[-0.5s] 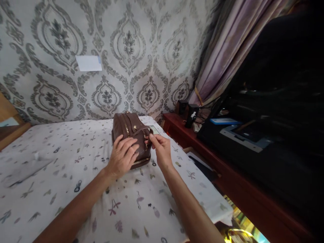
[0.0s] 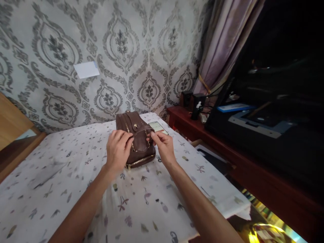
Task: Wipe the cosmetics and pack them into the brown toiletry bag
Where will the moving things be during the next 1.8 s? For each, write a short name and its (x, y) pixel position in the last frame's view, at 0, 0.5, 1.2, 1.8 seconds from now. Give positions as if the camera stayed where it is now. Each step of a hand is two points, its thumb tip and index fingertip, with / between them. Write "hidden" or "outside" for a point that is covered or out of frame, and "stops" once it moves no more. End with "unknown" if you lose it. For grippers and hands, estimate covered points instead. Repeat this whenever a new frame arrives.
left hand: (132, 138)/(134, 137) (133, 142)/(134, 144) (133, 153)/(136, 150) (134, 156)/(138, 153)
right hand: (150, 132)/(148, 139) (151, 133)/(148, 141) (150, 143)/(149, 149) (150, 152)/(146, 152)

